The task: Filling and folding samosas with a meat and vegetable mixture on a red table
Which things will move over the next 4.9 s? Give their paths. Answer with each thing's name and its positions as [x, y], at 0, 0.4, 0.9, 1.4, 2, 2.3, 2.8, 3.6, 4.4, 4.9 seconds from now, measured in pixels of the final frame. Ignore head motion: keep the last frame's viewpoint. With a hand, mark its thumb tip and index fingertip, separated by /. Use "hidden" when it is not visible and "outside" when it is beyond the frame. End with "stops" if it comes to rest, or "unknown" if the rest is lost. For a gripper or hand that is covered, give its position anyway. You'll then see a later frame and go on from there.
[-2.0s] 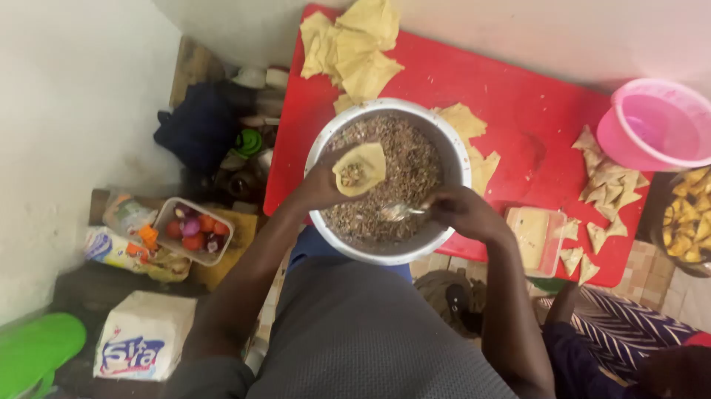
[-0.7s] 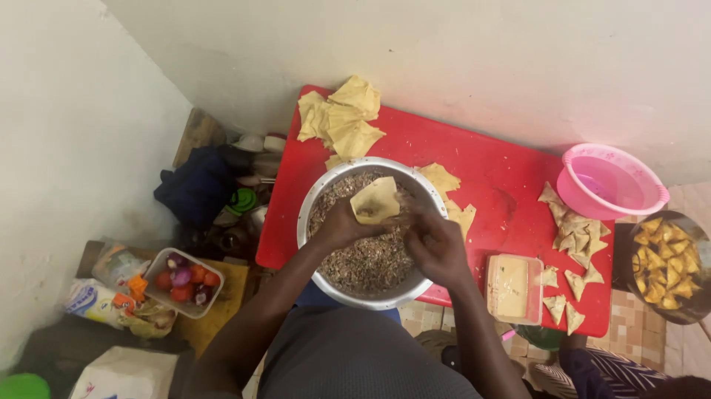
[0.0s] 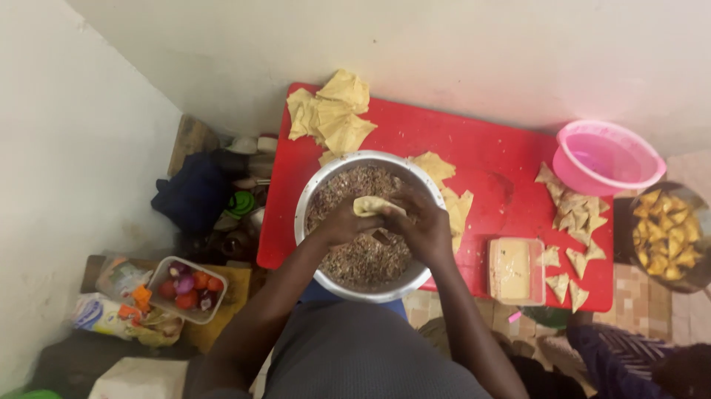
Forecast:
samosa pastry: [375, 206] [397, 221] [402, 214] [423, 202] [441, 231] [415, 212] [443, 208] [524, 194] stops
left hand: [391, 222]/[396, 213] [396, 187]/[412, 199] [407, 221]/[402, 210] [425, 212]/[422, 200] [437, 245]/[443, 213] [417, 220]/[416, 202] [438, 213]/[431, 184] [514, 216]/[516, 210] [399, 210]/[400, 197] [406, 236]/[411, 221]
right hand: [383, 213]/[390, 197] [398, 227]/[407, 207] [502, 285]/[501, 268] [519, 294]/[511, 284] [468, 248]/[477, 228] [403, 244]/[416, 209] [447, 222]/[466, 206] [546, 263]/[557, 248] [465, 228]/[466, 215] [411, 178]/[431, 173]

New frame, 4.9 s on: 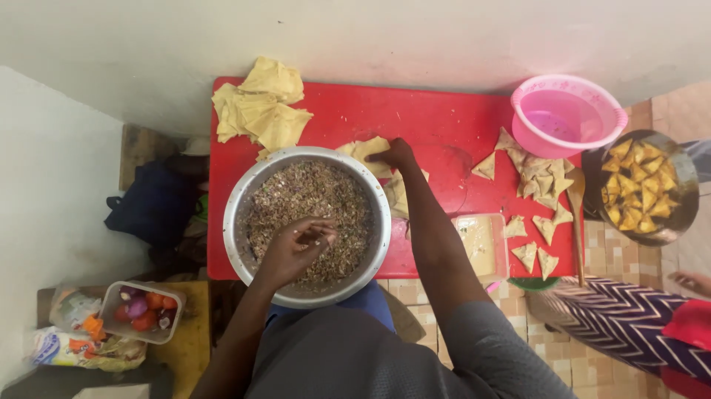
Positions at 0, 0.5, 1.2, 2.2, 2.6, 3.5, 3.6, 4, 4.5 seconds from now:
samosa pastry: hidden hidden hidden [347, 199] [313, 200] [298, 230] [298, 224] [240, 220] [217, 224]
small stack of pastry wrappers: [369, 154] [398, 167] [396, 194] stops
left hand: [331, 241]/[337, 223] [338, 228]/[344, 210] [339, 231]/[344, 215] [335, 191]/[338, 175] [303, 204]/[296, 186] [309, 281]/[297, 190] [303, 255]/[291, 193] [279, 254]/[267, 219] [252, 240]/[216, 199]
right hand: [362, 163]/[385, 153] [395, 164]/[405, 162] [401, 167]/[400, 159] [362, 189]/[364, 172] [329, 197]/[338, 177] [274, 188]/[275, 180] [296, 178]/[296, 182] [341, 243]/[338, 236] [346, 198]/[355, 198]

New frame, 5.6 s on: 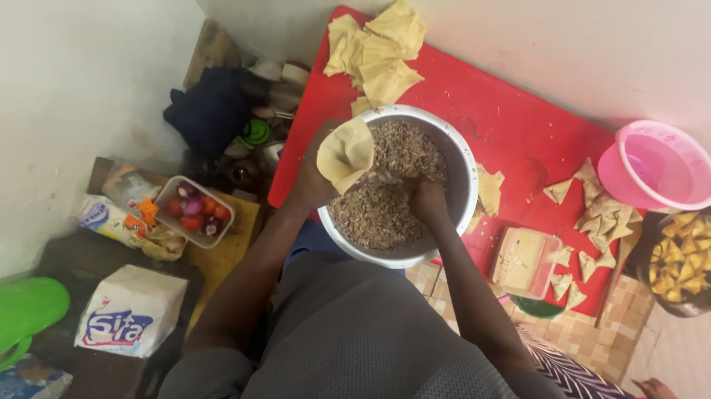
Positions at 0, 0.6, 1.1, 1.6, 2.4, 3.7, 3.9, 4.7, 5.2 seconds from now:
samosa pastry: [345, 155] [398, 180] [395, 185] [382, 176] [400, 183] [419, 197] [423, 182] [424, 180] [446, 205]
metal spoon: [396, 180] [449, 197] [435, 209] [425, 218] [419, 185] hidden hidden hidden hidden
left hand: [360, 179]/[345, 123] [407, 201]/[410, 162] [408, 202]/[409, 152] [398, 190]/[395, 144] [408, 196]/[415, 154] [417, 223]/[432, 183] [424, 207]/[427, 181] [427, 202]/[438, 187] [459, 192]/[461, 198]
right hand: [411, 187]/[410, 188] [459, 215]/[457, 201] [425, 213]/[418, 210] [448, 227]/[440, 218] [432, 200]/[428, 198] [433, 163]/[440, 150] [452, 157]/[457, 141] [446, 194]/[459, 170] [446, 209]/[462, 193]

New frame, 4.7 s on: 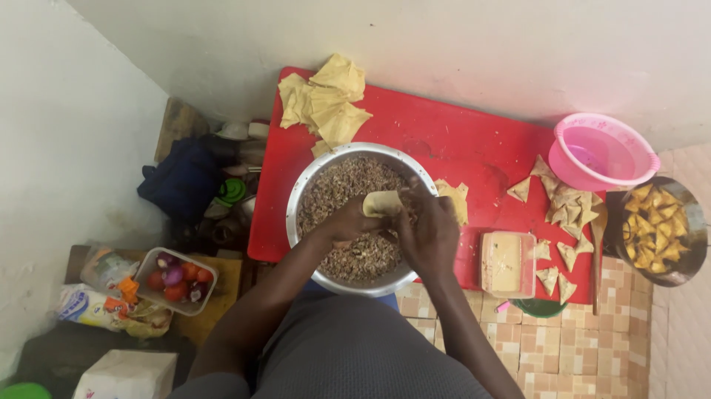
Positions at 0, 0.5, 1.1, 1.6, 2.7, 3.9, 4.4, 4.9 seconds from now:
samosa pastry: [382, 204] [402, 224] [413, 207] [427, 210] [448, 202] [493, 172] stops
samosa pastry: hidden hidden hidden hidden hidden hidden [442, 189] [403, 188]
left hand: [391, 224]/[399, 208] [416, 209]/[418, 214] [417, 205]/[412, 198] [433, 213]/[436, 195] [451, 214]/[452, 186] [435, 197]/[436, 192] [436, 194]/[438, 174] [389, 194]/[384, 184]
right hand: [404, 213]/[409, 190] [406, 227]/[416, 209] [507, 281]/[504, 266] [525, 282]/[522, 270] [452, 217]/[473, 201] [456, 214]/[453, 194] [476, 181]/[477, 169] [419, 192]/[421, 177]

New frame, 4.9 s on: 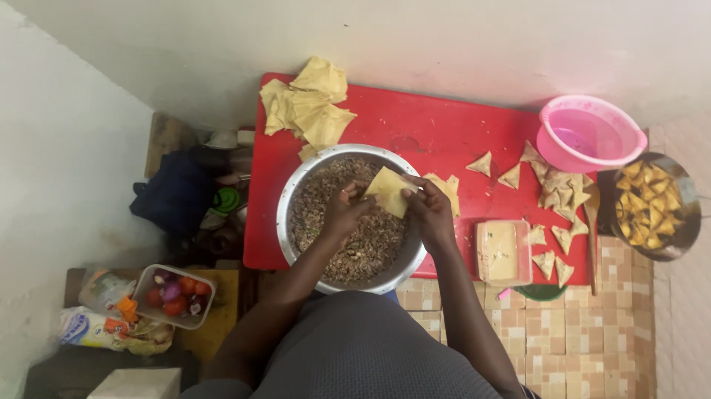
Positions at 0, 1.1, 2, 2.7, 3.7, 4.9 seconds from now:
samosa pastry: [390, 191] [375, 188] [374, 187] [376, 184] [370, 207] [326, 201]
left hand: [376, 197]/[371, 187] [372, 199]/[365, 174] [370, 196]/[362, 185] [365, 188]/[356, 177] [392, 218]/[389, 184] [332, 224]/[320, 191]
right hand: [405, 194]/[406, 178] [385, 196]/[394, 182] [378, 198]/[389, 180] [384, 186]/[393, 174] [384, 174]/[382, 165] [392, 228]/[387, 221]

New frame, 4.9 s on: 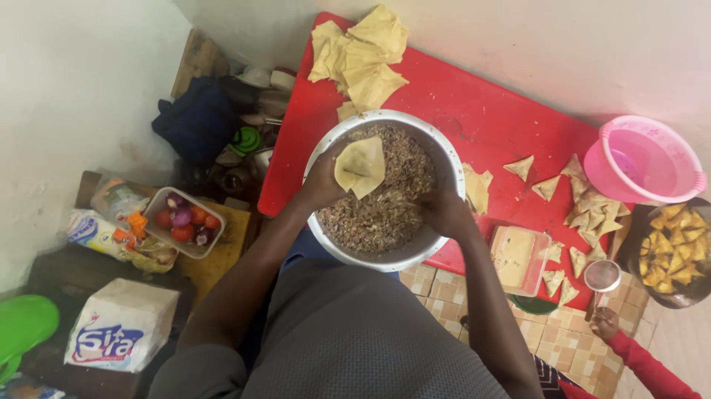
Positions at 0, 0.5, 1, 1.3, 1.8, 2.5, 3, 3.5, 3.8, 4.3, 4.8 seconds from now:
samosa pastry: [360, 166] [396, 184] [392, 188] [381, 188] [373, 184] [387, 174] [385, 183] [399, 197] [446, 194] [452, 195] [457, 200]
left hand: [360, 191]/[356, 154] [396, 203]/[399, 166] [400, 205]/[403, 170] [389, 205]/[389, 173] [373, 204]/[370, 169] [398, 204]/[391, 187] [399, 204]/[405, 197] [424, 228]/[439, 204] [456, 199]/[465, 183] [453, 197]/[450, 188] [465, 203]/[468, 193]
right hand: [418, 210]/[413, 202] [419, 200]/[418, 198] [420, 203]/[415, 198] [428, 203]/[424, 192] [387, 198]/[386, 187] [417, 204]/[407, 189] [399, 211]/[393, 171] [411, 210]/[408, 202] [447, 208]/[462, 193] [505, 281]/[506, 264] [536, 270]/[541, 261]

